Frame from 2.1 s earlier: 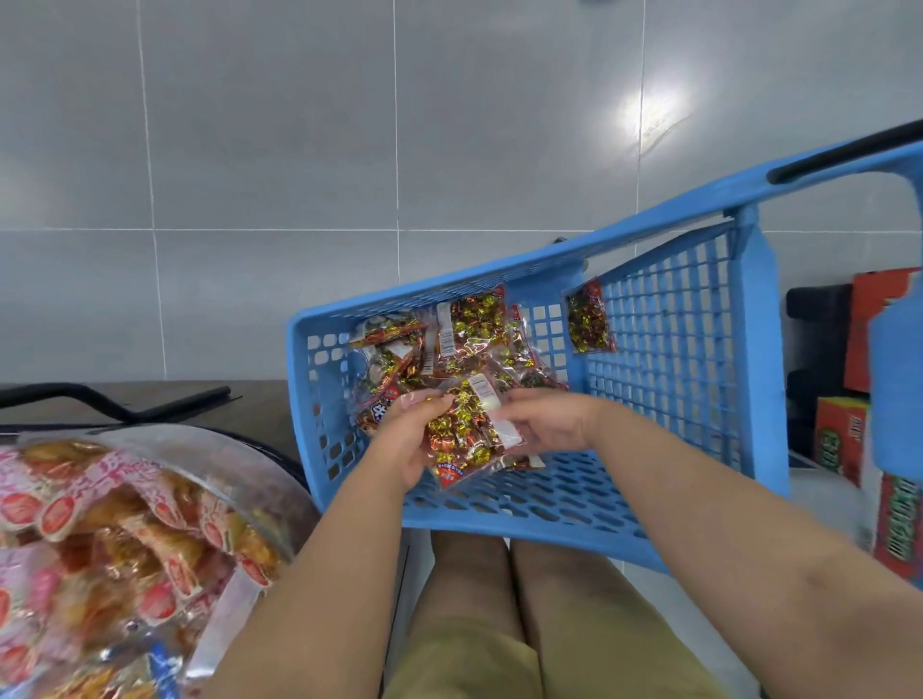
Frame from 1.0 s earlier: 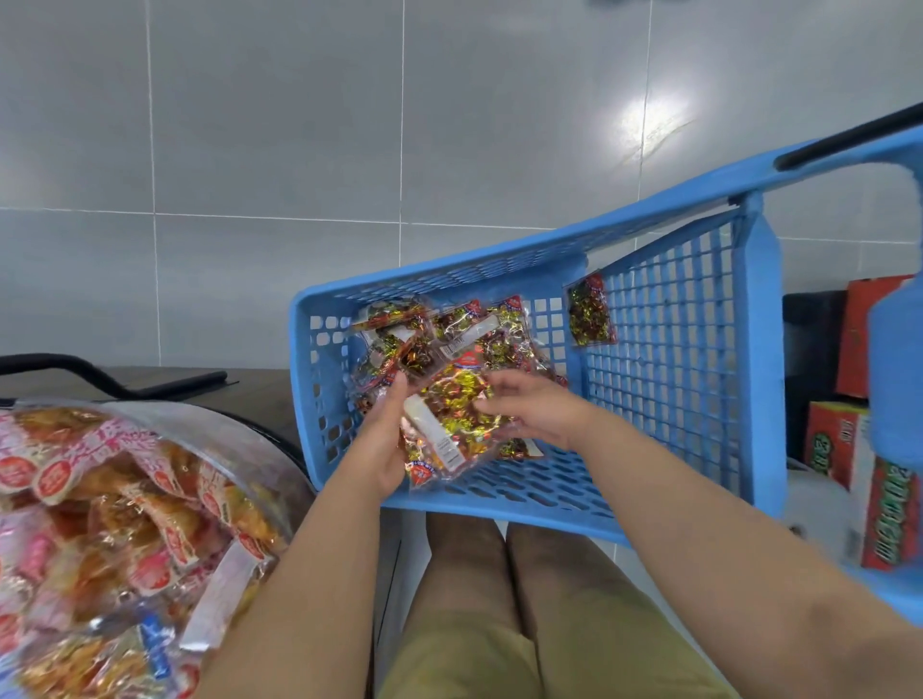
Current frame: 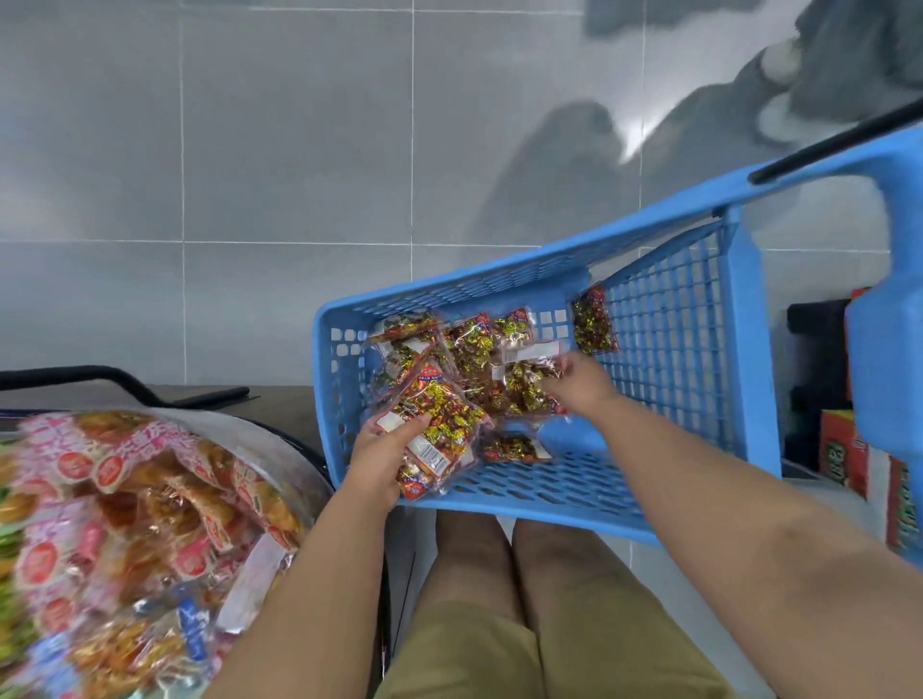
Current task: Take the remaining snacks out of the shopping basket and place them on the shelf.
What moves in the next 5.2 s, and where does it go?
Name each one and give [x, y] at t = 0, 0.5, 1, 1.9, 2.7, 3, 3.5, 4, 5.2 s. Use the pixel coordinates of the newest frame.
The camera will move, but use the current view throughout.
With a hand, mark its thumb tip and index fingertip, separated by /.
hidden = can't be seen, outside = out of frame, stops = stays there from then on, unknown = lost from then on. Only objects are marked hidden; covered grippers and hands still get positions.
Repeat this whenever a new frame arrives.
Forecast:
red and gold beef snack packet: [397, 424] [329, 521] outside outside outside outside outside outside outside
red and gold beef snack packet: [437, 429] [389, 520] outside outside outside outside outside outside hidden
red and gold beef snack packet: [526, 380] [480, 370] outside outside outside outside outside outside hidden
left hand: [431, 418]/[411, 408] [380, 504]/[341, 495] outside outside outside outside outside outside outside
right hand: [537, 383]/[552, 368] [501, 389]/[485, 361] outside outside outside outside outside outside outside

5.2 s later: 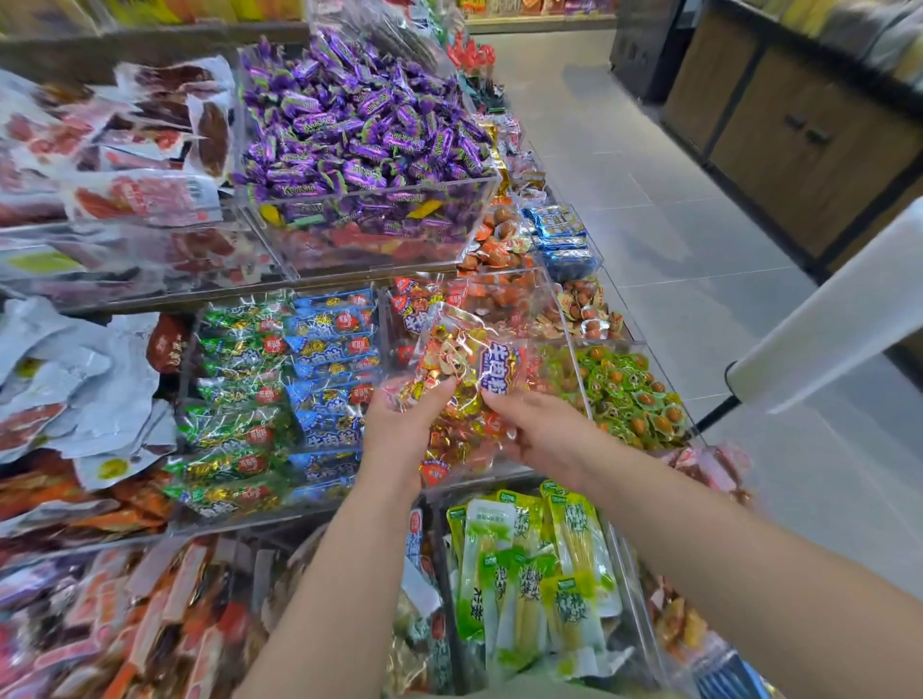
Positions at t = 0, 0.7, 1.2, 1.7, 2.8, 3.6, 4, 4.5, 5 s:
red and gold beef snack packet: [421, 396] [424, 420] [424, 414] [442, 393] [525, 395] [507, 385] [506, 368] [506, 368] hidden
red and gold beef snack packet: [470, 368] [505, 383] [504, 372] [504, 372] hidden hidden hidden hidden hidden
left hand: [456, 378]/[427, 370] [422, 377]/[409, 370] [416, 376]/[410, 371] [410, 368]/[417, 360] [518, 421]/[502, 414] [406, 439]/[373, 370] [402, 441]/[371, 372] [403, 441]/[372, 371] [477, 446]/[470, 412]
right hand: [476, 398]/[474, 410] [534, 413]/[512, 404] [540, 425]/[503, 369] [502, 412]/[505, 359] [531, 422]/[526, 347] [518, 453]/[510, 395] [524, 437]/[489, 367] [504, 455]/[486, 372] [588, 476]/[576, 465]

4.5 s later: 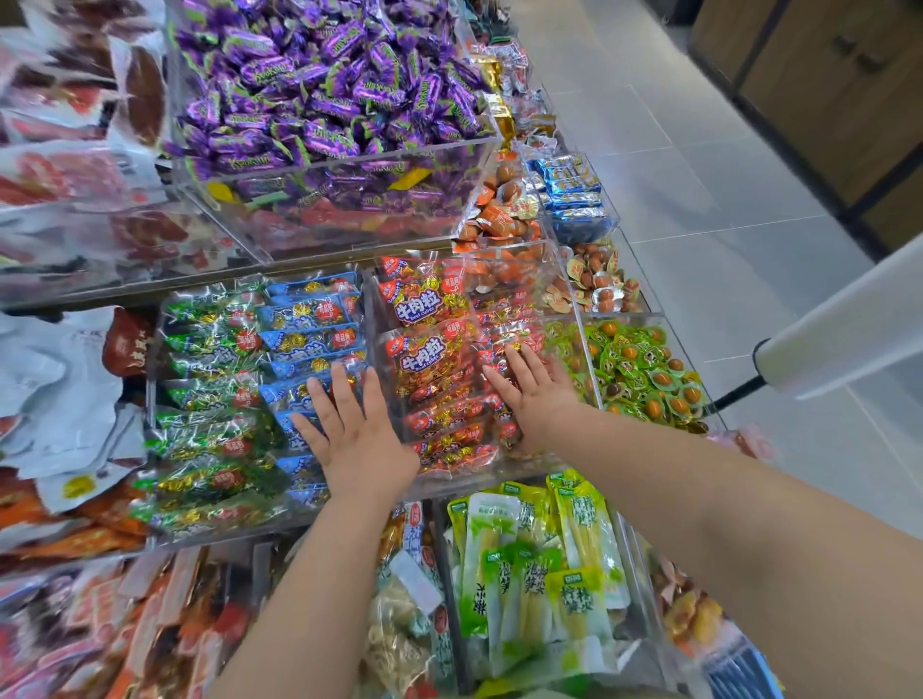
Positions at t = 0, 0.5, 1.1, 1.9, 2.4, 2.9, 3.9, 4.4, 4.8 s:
red and gold beef snack packet: hidden hidden hidden [921, 691] [832, 653] outside [827, 673] [816, 672] outside
left hand: [396, 441]/[359, 366] [477, 450]/[468, 412] outside outside [811, 667]/[791, 608] outside [812, 671]/[782, 634] [802, 670]/[769, 626] [894, 671]/outside
right hand: [508, 448]/[487, 359] [600, 487]/[586, 472] outside outside outside outside outside outside outside

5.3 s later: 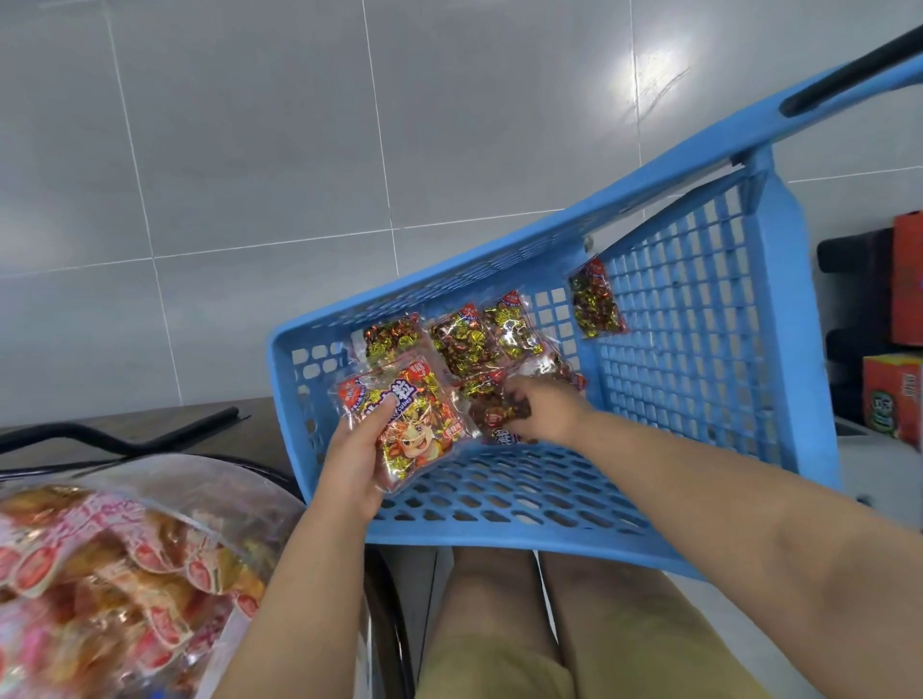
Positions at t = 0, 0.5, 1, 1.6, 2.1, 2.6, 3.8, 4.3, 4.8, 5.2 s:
red and gold beef snack packet: [363, 399] [330, 425] outside outside outside outside outside hidden outside outside
red and gold beef snack packet: [414, 419] [396, 442] outside outside outside outside outside hidden outside outside
red and gold beef snack packet: [499, 415] [528, 402] [457, 577] outside outside outside outside outside outside outside
left hand: [396, 399]/[393, 393] [376, 419]/[363, 409] outside/[180, 677] outside outside outside unknown
right hand: [508, 425]/[506, 385] [532, 416]/[536, 371] [493, 559]/[467, 508] outside outside outside outside outside outside outside

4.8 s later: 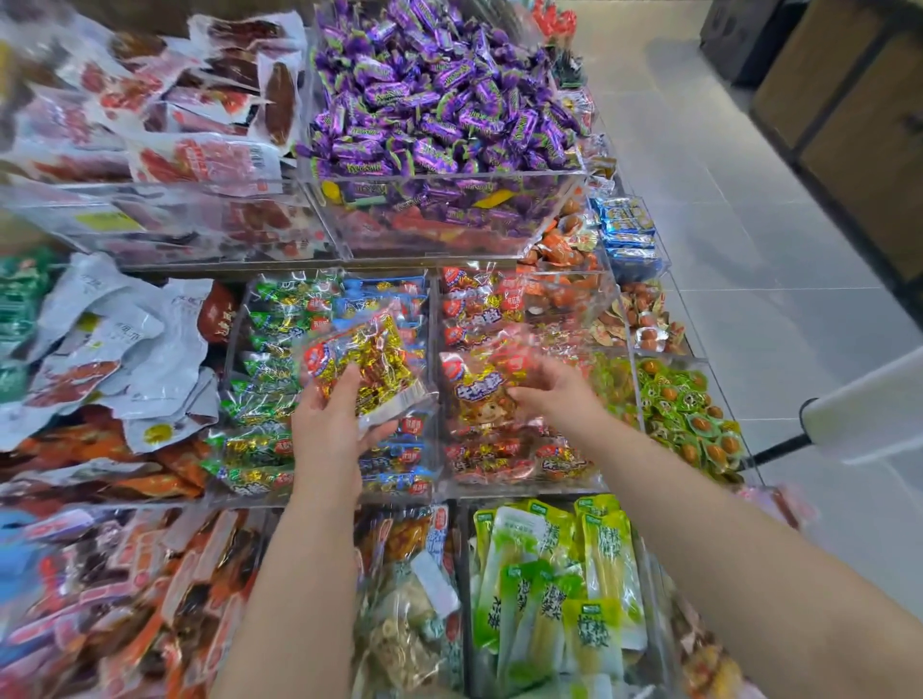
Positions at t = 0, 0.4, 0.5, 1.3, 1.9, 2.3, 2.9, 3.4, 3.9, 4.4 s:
red and gold beef snack packet: [366, 370] [387, 372] [391, 372] [506, 404] [524, 394] [488, 395] [483, 375] [490, 395] hidden hidden
red and gold beef snack packet: [487, 383] [487, 367] [485, 356] [487, 342] [487, 342] [487, 342] [487, 342] [487, 342] hidden hidden
left hand: [352, 363]/[342, 364] [377, 367]/[348, 369] [378, 364]/[356, 366] [478, 394]/[485, 389] [470, 363]/[485, 378] [454, 407]/[429, 375] [468, 399]/[444, 316] [487, 410]/[468, 320] [526, 453]/[521, 427] outside
right hand: [507, 391]/[511, 364] [459, 412]/[535, 337] [457, 392]/[533, 322] [555, 412]/[540, 389] [547, 369]/[554, 359] [490, 411]/[506, 349] [467, 406]/[527, 322] [485, 408]/[523, 345] [609, 456]/[606, 443] outside

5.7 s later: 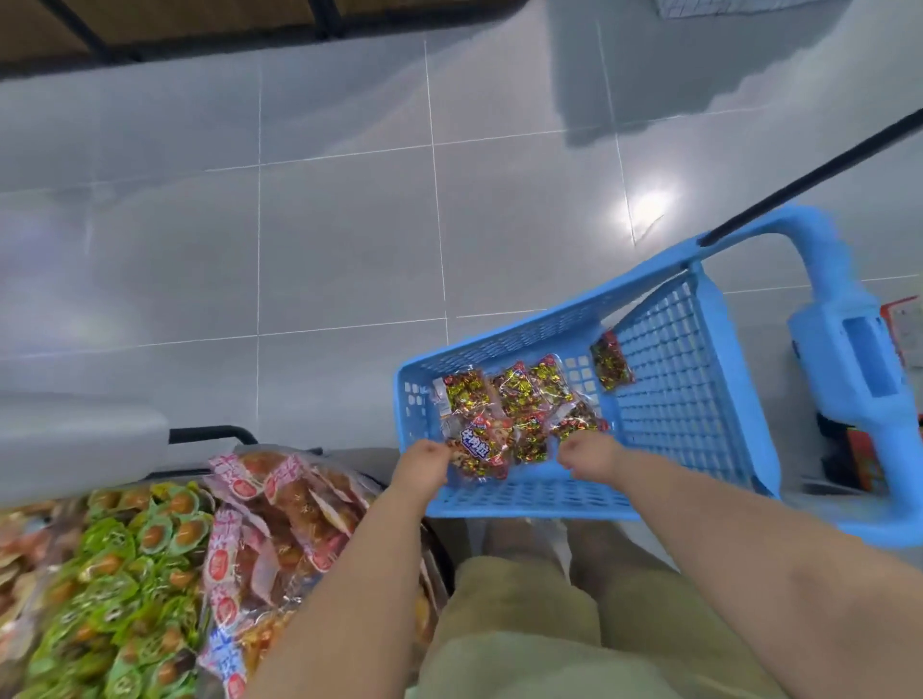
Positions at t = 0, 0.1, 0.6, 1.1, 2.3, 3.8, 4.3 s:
red and gold beef snack packet: [480, 444] [480, 444] [469, 445] [485, 438] [452, 435] outside outside
red and gold beef snack packet: [528, 440] [528, 440] [528, 440] [528, 440] [488, 465] [351, 640] outside
red and gold beef snack packet: [464, 391] [464, 391] [464, 391] [464, 391] [464, 391] [382, 486] outside
left hand: [443, 450]/[447, 460] [443, 446]/[444, 456] [445, 448]/[451, 452] [494, 440]/[487, 437] [479, 435]/[461, 428] outside outside
right hand: [563, 452]/[557, 460] [539, 443]/[534, 445] [479, 461]/[489, 439] [503, 435]/[499, 439] [491, 431]/[490, 430] [386, 520]/[364, 491] outside

